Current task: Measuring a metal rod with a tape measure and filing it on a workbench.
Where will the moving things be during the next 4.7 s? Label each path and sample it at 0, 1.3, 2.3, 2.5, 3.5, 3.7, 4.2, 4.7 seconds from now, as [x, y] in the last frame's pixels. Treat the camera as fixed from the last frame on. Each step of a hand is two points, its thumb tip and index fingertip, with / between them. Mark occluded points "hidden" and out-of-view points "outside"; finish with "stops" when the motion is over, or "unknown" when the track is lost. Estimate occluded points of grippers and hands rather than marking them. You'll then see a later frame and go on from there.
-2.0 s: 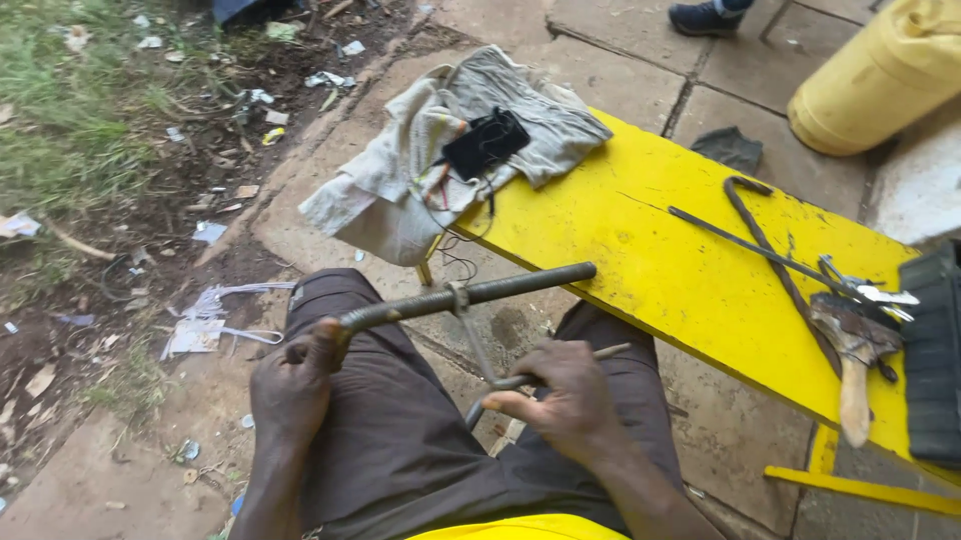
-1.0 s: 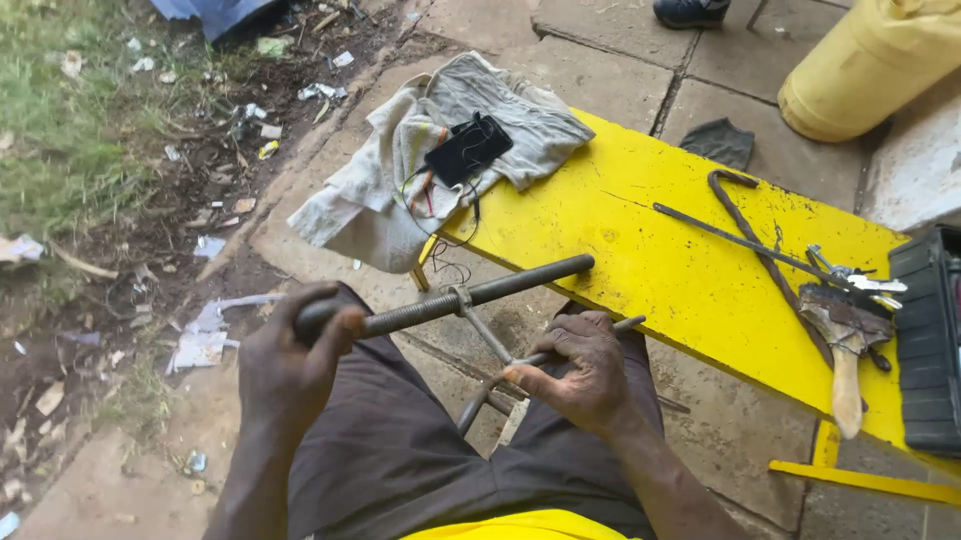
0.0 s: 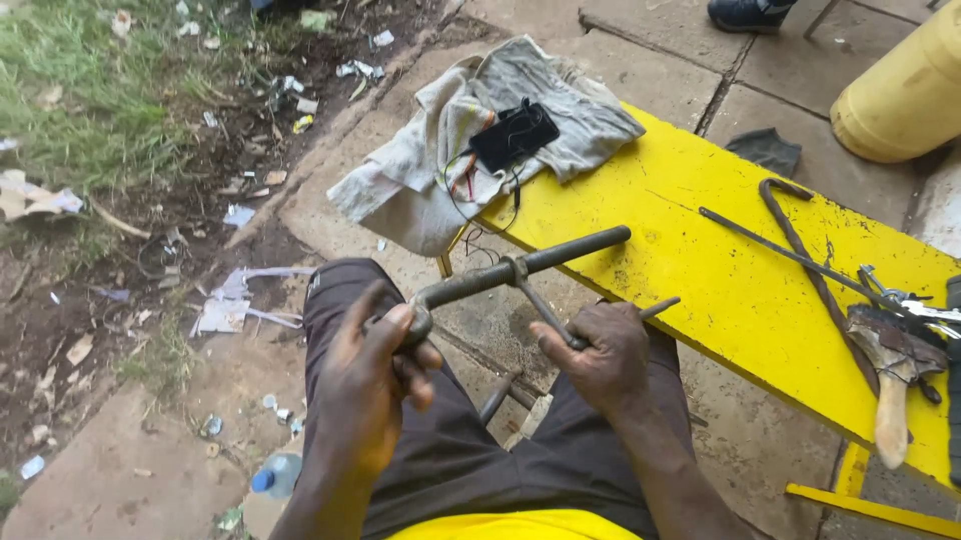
hooked threaded metal rod with nut and bent handle: [503, 273] [514, 275] [550, 255] [562, 251] [556, 251] [547, 251] [539, 249] [548, 248]
paintbrush with wooden handle: [893, 360] [893, 360] [893, 360] [893, 360] [679, 287] [591, 266] [594, 241] [581, 292]
left hand: [397, 314]/[377, 282] [430, 334]/[408, 284] [442, 233]/[439, 260] [458, 225]/[456, 246] [474, 244]/[463, 253] [476, 241]/[462, 257] stops
right hand: [537, 331]/[574, 357] [556, 314]/[586, 328] [570, 330]/[584, 315] [719, 299]/[734, 281] [701, 352]/[702, 305] [635, 301]/[630, 273] [577, 251]/[597, 226] [568, 300]/[583, 289]

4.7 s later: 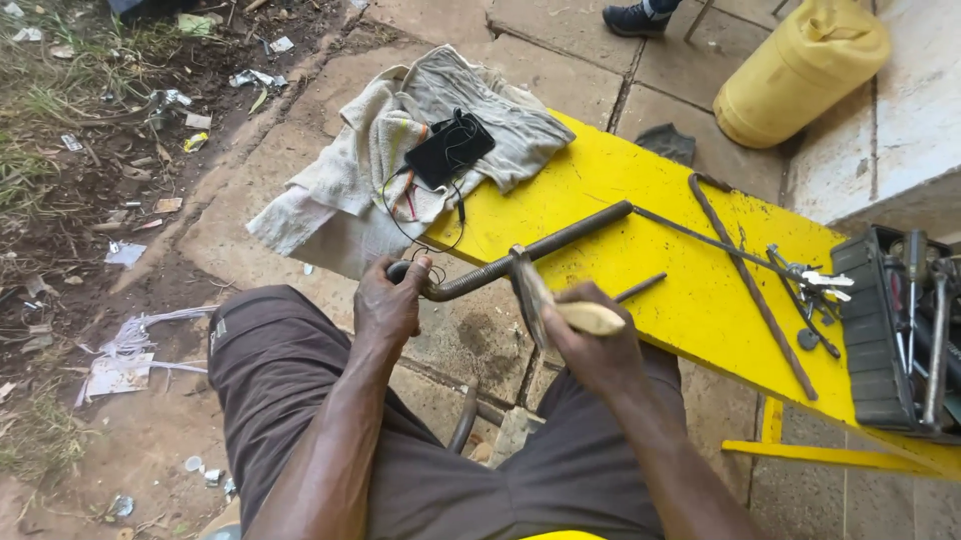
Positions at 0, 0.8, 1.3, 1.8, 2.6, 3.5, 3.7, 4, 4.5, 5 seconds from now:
paintbrush with wooden handle: [547, 307] [538, 269] [537, 289] [541, 292] [522, 251] [587, 330] [580, 320] [580, 318] [573, 311] [526, 229]
left hand: [427, 260]/[419, 277] [431, 257]/[419, 272] [431, 257]/[419, 268] [435, 257]/[416, 261] [439, 256]/[420, 258] [462, 298]/[441, 292] [459, 275]/[446, 291] [464, 310]/[454, 282] [472, 338]/[437, 300] [450, 319]/[443, 296]
right hand: [535, 317]/[548, 304] [518, 266]/[525, 268] [521, 291]/[535, 278] [525, 296]/[538, 287] [501, 255]/[512, 246] [587, 332]/[597, 327] [584, 323]/[597, 317] [579, 321]/[592, 307] [576, 312]/[584, 289] [506, 228]/[518, 234]

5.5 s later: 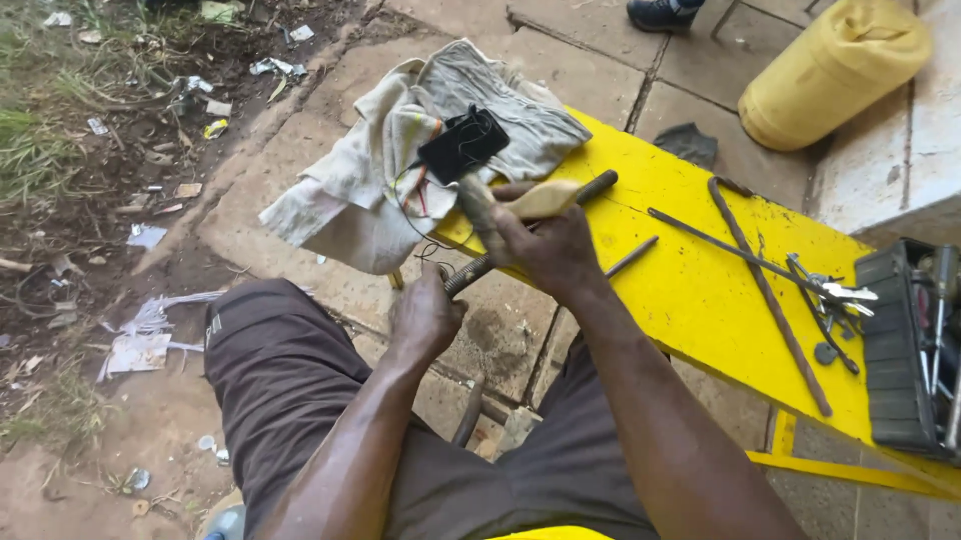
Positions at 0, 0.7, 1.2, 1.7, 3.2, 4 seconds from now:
hooked threaded metal rod with nut and bent handle: [490, 262] [496, 255] [510, 248] [522, 256] [510, 262] [511, 268]
paintbrush with wooden handle: [503, 213] [520, 220] [583, 291] [738, 316] [715, 302] [715, 302]
black smartphone with earphones: [463, 147] [463, 147] [463, 147] [463, 147] [455, 117] [477, 112]
left hand: [463, 305]/[445, 286] [476, 280]/[466, 303] [479, 286]/[471, 285] [495, 317]/[459, 320] [496, 310]/[477, 313] [496, 312]/[469, 319]
right hand: [489, 213]/[489, 198] [509, 223]/[509, 209] [576, 292]/[577, 271] [728, 284]/[739, 293] [426, 134]/[482, 116] [455, 138]/[509, 101]

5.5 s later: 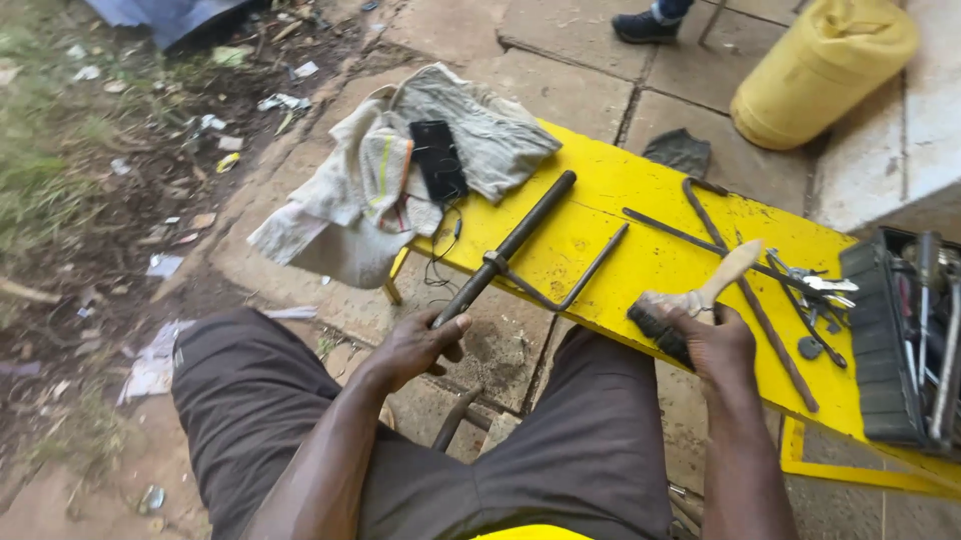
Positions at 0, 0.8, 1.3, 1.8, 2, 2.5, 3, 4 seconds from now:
hooked threaded metal rod with nut and bent handle: [490, 270] [441, 274] [460, 272] [455, 268] [454, 270] [453, 268] [446, 273] [454, 275]
paintbrush with wooden handle: [692, 307] [486, 270] [528, 258] [669, 312] stops
long thin metal file: [700, 243] [700, 243] [700, 243] [699, 233] [695, 223] [586, 265] [458, 314] [484, 266]
left hand: [470, 314]/[458, 334] [419, 295]/[417, 328] [428, 308]/[429, 334] [422, 303]/[417, 330] [417, 305]/[414, 329] [415, 301]/[423, 329] [414, 366]/[398, 327] [380, 297]/[365, 299]
right hand: [660, 313]/[707, 304] [450, 277]/[468, 270] [504, 259]/[542, 233] [739, 264]/[742, 244] [742, 256]/[743, 245] [783, 201]/[770, 182] [499, 321]/[501, 311] [528, 319]/[526, 301]

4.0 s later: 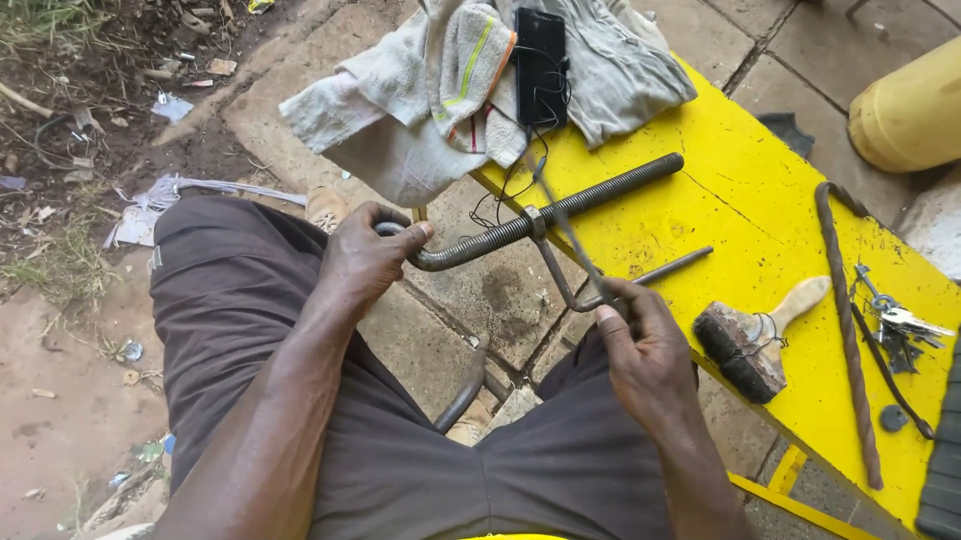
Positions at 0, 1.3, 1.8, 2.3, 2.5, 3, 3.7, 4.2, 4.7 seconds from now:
hooked threaded metal rod with nut and bent handle: [522, 228] [491, 257] [489, 259] [490, 256] [488, 258] [484, 257] [489, 260] stops
long thin metal file: [568, 229] [508, 261] [503, 281] [486, 245] [483, 253] [484, 258] [476, 242] [498, 268] [504, 276]
left hand: [429, 232]/[408, 226] [446, 300]/[424, 279] [471, 286]/[437, 284] [472, 273]/[448, 288] [474, 274]/[447, 290] [475, 270]/[443, 297] [481, 279]/[453, 290] [473, 286]/[448, 287] [471, 264]/[451, 301]
right hand: [604, 311]/[604, 286] [547, 340]/[549, 303] [540, 362]/[537, 313] [525, 315]/[515, 284] [522, 315]/[513, 285] [518, 329]/[513, 299] [513, 313]/[502, 270] [534, 349]/[524, 307] [537, 364]/[530, 319]

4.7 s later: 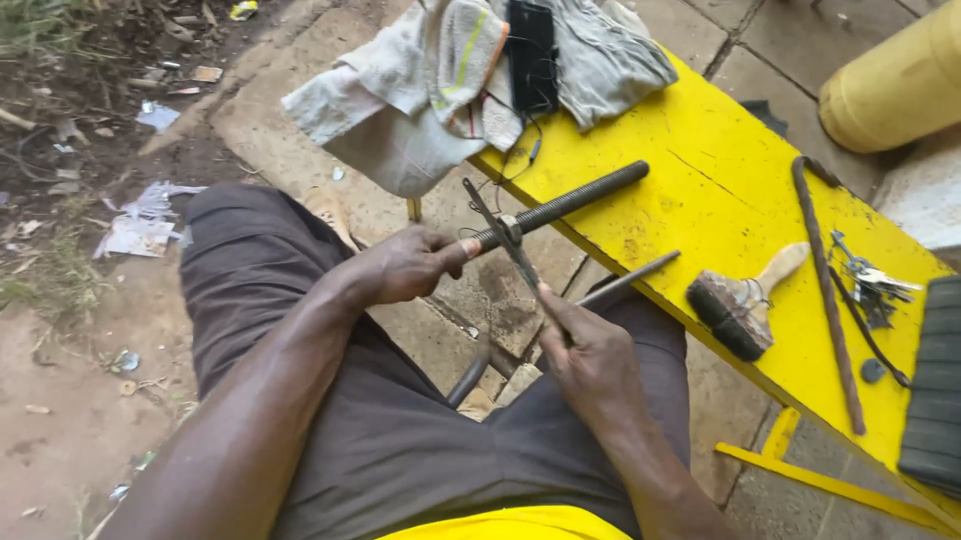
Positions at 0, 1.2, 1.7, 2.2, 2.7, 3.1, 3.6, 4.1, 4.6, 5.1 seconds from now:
long thin metal file: [510, 249] [490, 241] [495, 248] [528, 267] [520, 254] [483, 218] [503, 242] [496, 229] [488, 221] [475, 206]
left hand: [477, 242]/[458, 280] [467, 227]/[457, 270] [478, 252]/[460, 279] [485, 248]/[462, 279] [478, 265]/[458, 265] [490, 269]/[465, 278] [481, 266]/[454, 260] [472, 239]/[465, 268] [461, 230]/[454, 257] [452, 221]/[452, 255]
right hand: [544, 333]/[535, 290] [534, 319]/[523, 292] [533, 329]/[518, 292] [561, 346]/[558, 306] [544, 325]/[537, 285] [516, 284]/[501, 250] [543, 322]/[527, 283] [519, 307]/[509, 269] [513, 300]/[502, 256] [511, 276]/[499, 243]

